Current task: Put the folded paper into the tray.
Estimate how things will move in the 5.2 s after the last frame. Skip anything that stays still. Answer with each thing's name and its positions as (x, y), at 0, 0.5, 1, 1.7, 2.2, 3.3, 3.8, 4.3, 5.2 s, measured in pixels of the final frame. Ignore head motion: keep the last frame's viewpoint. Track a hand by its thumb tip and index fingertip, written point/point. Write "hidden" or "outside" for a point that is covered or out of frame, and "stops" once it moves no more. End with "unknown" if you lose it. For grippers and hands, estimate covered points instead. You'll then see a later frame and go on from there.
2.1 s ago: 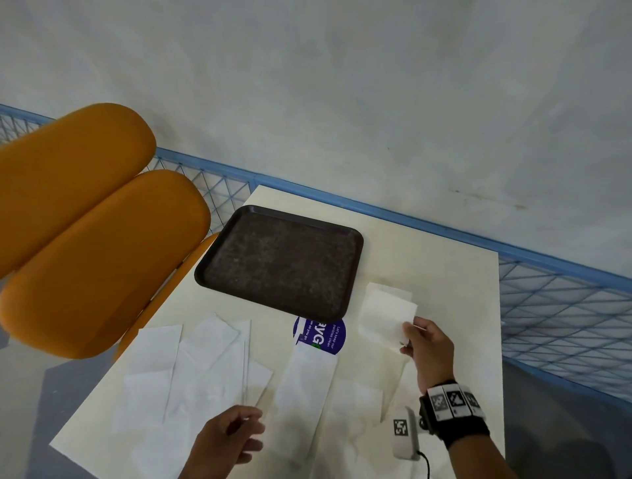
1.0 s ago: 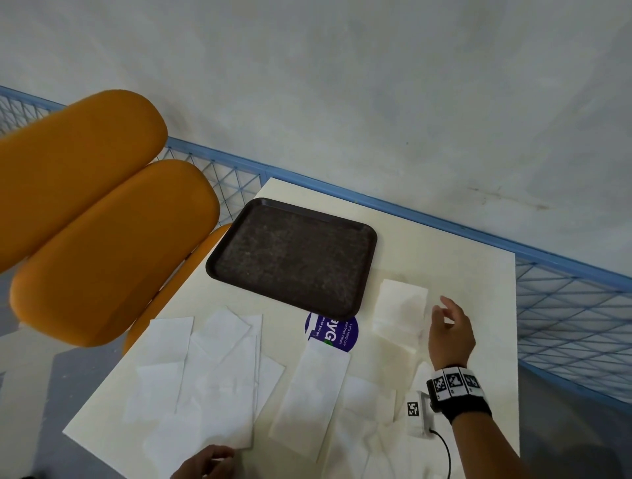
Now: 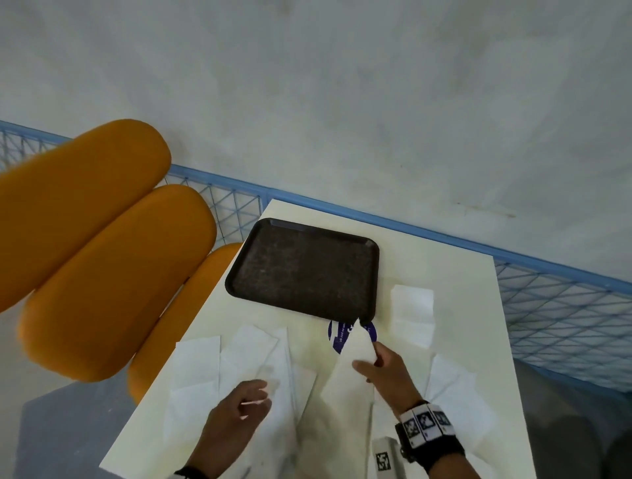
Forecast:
white paper napkin: (350, 373) (382, 354) (381, 374) (444, 406) (446, 389) (436, 365) (434, 326) hidden hidden
left hand: (273, 400)/(270, 385) (375, 352)/(382, 347) (365, 333)/(384, 334) (420, 359)/(427, 348) (391, 327)/(407, 333) (403, 328)/(414, 353) (342, 342)/(353, 364) unknown
right hand: (354, 364)/(356, 355) (417, 323)/(409, 295) (476, 298)/(440, 295) (437, 349)/(446, 355) (489, 349)/(492, 350) (455, 344)/(463, 368) (457, 325)/(455, 327) unknown

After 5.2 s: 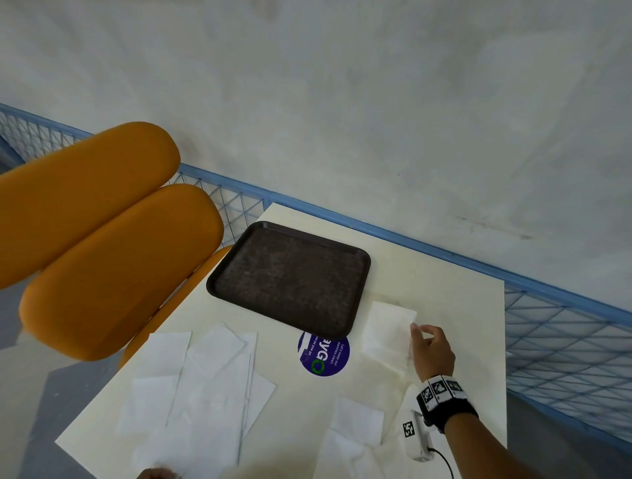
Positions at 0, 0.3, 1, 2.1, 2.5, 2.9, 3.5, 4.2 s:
white paper napkin: (219, 405) (219, 405) (208, 425) (213, 448) (240, 420) (263, 400) (285, 408) (304, 409)

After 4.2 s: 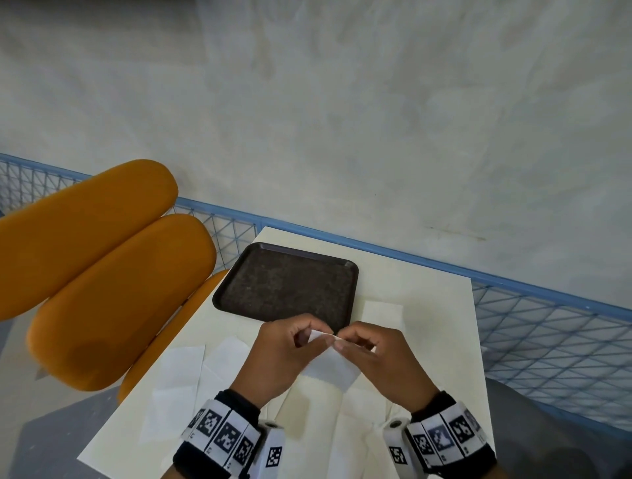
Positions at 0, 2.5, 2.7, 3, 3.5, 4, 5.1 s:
white paper napkin: (331, 361) hidden (382, 315) stops
white paper napkin: hidden (222, 424) (222, 424) (222, 424) (215, 432) (210, 425) (248, 349)

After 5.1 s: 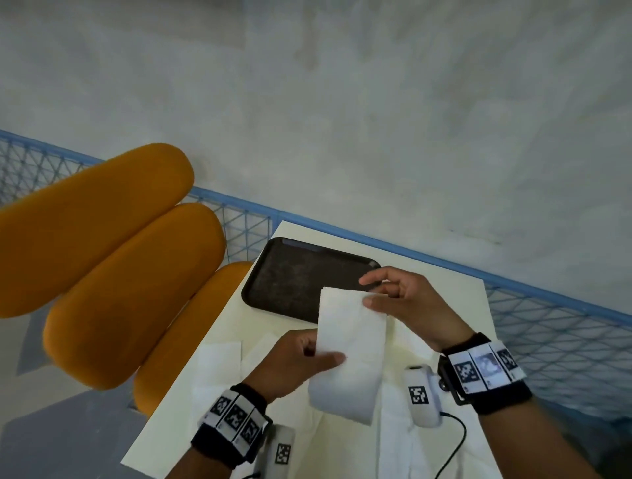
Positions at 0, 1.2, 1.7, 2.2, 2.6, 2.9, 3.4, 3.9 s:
white paper napkin: (349, 353) (410, 346) (422, 344) (433, 358) (422, 355) (424, 360) (441, 371) (440, 362)
left hand: (342, 350)/(345, 341) (388, 331)/(396, 330) (388, 330)/(394, 326) (401, 331)/(404, 329) (408, 335)/(383, 303) (399, 333)/(392, 312) (414, 337)/(420, 334) (410, 327)/(417, 328)
right hand: (366, 300)/(362, 283) (421, 333)/(412, 316) (435, 331)/(430, 316) (446, 330)/(443, 323) (431, 348)/(432, 323) (438, 342)/(432, 337) (450, 338)/(445, 344) (455, 330)/(454, 346)

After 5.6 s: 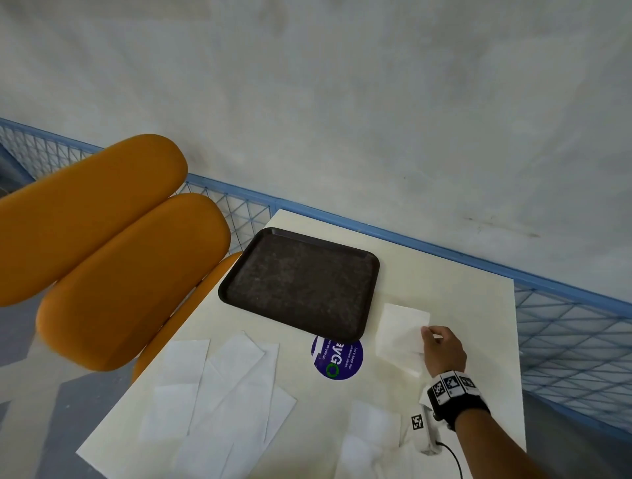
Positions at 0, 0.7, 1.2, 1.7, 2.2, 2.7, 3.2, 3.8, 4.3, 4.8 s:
white paper napkin: (226, 371) (226, 371) (220, 370) (211, 368) (199, 365) (167, 386) (175, 395) (237, 408) (288, 387) (312, 382)

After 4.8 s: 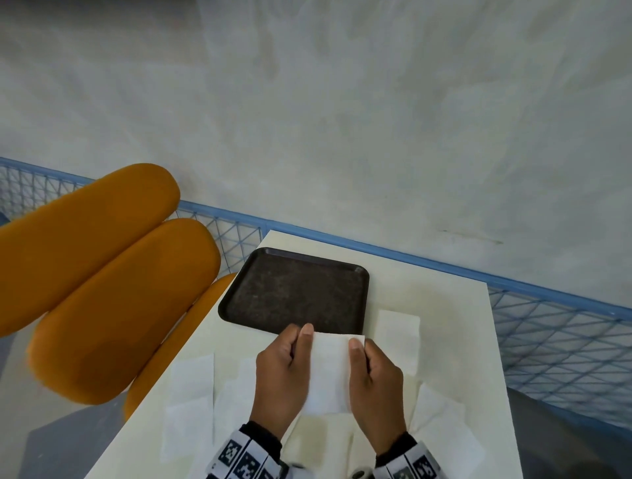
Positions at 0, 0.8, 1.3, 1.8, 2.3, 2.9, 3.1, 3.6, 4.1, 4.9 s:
white paper napkin: (331, 372) (379, 344) (396, 333) stops
white paper napkin: (255, 416) (255, 416) (255, 416) (255, 416) (262, 406) (241, 422) (217, 407) (255, 369) (299, 382) (327, 397)

